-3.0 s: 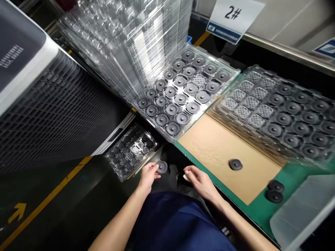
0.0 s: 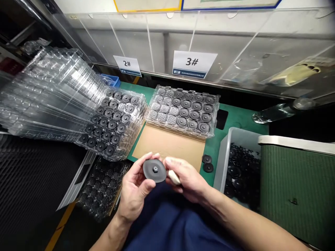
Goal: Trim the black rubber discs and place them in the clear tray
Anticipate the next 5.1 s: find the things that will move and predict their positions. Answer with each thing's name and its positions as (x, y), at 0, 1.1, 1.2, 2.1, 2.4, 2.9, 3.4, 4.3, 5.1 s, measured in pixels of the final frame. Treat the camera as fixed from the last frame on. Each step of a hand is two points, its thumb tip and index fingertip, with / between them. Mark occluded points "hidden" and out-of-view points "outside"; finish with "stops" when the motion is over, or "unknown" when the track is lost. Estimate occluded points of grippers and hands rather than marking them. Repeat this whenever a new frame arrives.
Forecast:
black rubber disc: (155, 170) (156, 161) (157, 160) (157, 159) (157, 158) (160, 160) (161, 161) (158, 167) (153, 153)
cream sponge pad: (174, 178) (172, 163) (171, 155) (170, 154) (168, 156) (169, 154) (166, 152) (160, 160) (164, 148)
left hand: (154, 181)/(150, 154) (151, 165)/(150, 147) (151, 164)/(150, 146) (146, 157)/(151, 146) (147, 152)/(155, 147) (152, 152)/(157, 148) (152, 150)/(160, 146) (152, 150)/(166, 161) (148, 150)/(150, 143)
right hand: (165, 157)/(164, 168) (170, 163)/(166, 165) (171, 161)/(167, 162) (169, 159)/(166, 160) (167, 159)/(165, 158) (170, 158)/(168, 161) (167, 157)/(164, 157) (163, 159)/(158, 158) (160, 152)/(160, 155)

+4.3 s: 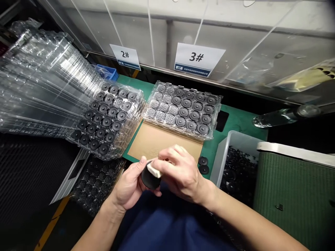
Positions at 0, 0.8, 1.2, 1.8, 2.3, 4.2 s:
black rubber disc: (151, 177) (147, 160) (150, 177) (152, 174) (147, 155) (172, 109)
cream sponge pad: (154, 169) (159, 154) (151, 172) (153, 167) (156, 159) (173, 117)
left hand: (146, 156)/(160, 169) (141, 156)/(144, 148) (147, 158)/(158, 164) (148, 159)/(157, 163) (151, 166)/(141, 149) (142, 151)/(143, 152)
right hand: (157, 169)/(152, 166) (155, 159)/(155, 162) (156, 169)/(148, 168) (156, 166)/(149, 165) (152, 159)/(155, 166) (170, 111)/(169, 114)

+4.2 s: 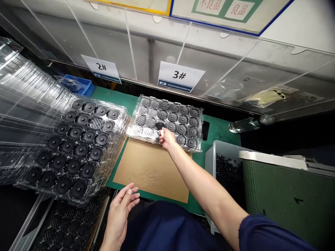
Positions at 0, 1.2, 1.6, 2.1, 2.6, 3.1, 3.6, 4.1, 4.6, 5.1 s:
black rubber disc: (160, 126) (171, 138) stops
black rubber disc: hidden (184, 195) (196, 230) (198, 235) (203, 239) (201, 237) (202, 243) (199, 240) (190, 233) outside
black rubber disc: (201, 191) (201, 191) (201, 191) (201, 191) (201, 191) (201, 191) (194, 184) (189, 181) (186, 184) (184, 204)
cream sponge pad: (162, 134) hidden hidden outside outside outside hidden hidden hidden (223, 236)
left hand: (133, 187)/(133, 184) (173, 205)/(171, 192) (165, 229)/(182, 232) (195, 250)/(178, 200) outside/(184, 210) outside/(187, 212) outside/(181, 213) outside/(178, 210) (176, 230)/(168, 199) (193, 222)/(190, 210)
right hand: (159, 128)/(158, 131) (189, 193)/(185, 192) (209, 229)/(208, 231) (211, 232)/(207, 250) (219, 237)/outside (210, 226)/(204, 242) (192, 180)/(193, 174) (189, 185)/(192, 179) (187, 182)/(189, 186) (209, 212)/(204, 214)

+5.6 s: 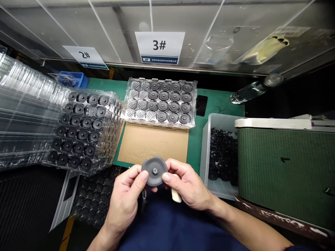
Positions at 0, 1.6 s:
black rubber disc: (155, 172) (191, 153)
cream sponge pad: (176, 195) (186, 167)
left hand: (146, 169)/(152, 179) (140, 172)/(142, 170)
right hand: (162, 175)/(164, 179) (183, 157)/(182, 158)

